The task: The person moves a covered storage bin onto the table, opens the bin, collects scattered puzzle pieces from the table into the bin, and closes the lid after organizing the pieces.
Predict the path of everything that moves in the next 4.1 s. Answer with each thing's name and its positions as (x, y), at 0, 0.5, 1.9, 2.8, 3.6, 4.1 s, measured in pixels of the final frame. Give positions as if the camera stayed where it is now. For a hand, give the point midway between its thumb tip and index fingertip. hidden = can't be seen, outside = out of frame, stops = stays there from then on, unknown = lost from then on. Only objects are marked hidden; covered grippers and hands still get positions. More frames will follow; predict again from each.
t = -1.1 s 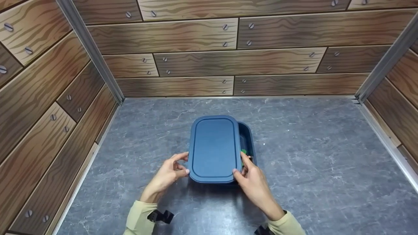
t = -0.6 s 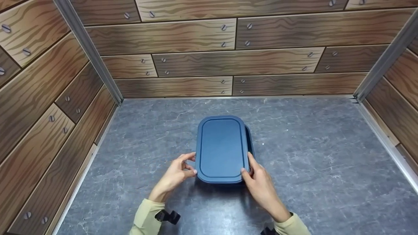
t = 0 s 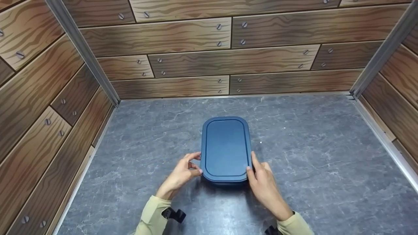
left hand: (208, 164) (210, 164) (209, 164) (219, 137) unknown
right hand: (255, 160) (256, 161) (257, 160) (236, 135) unknown

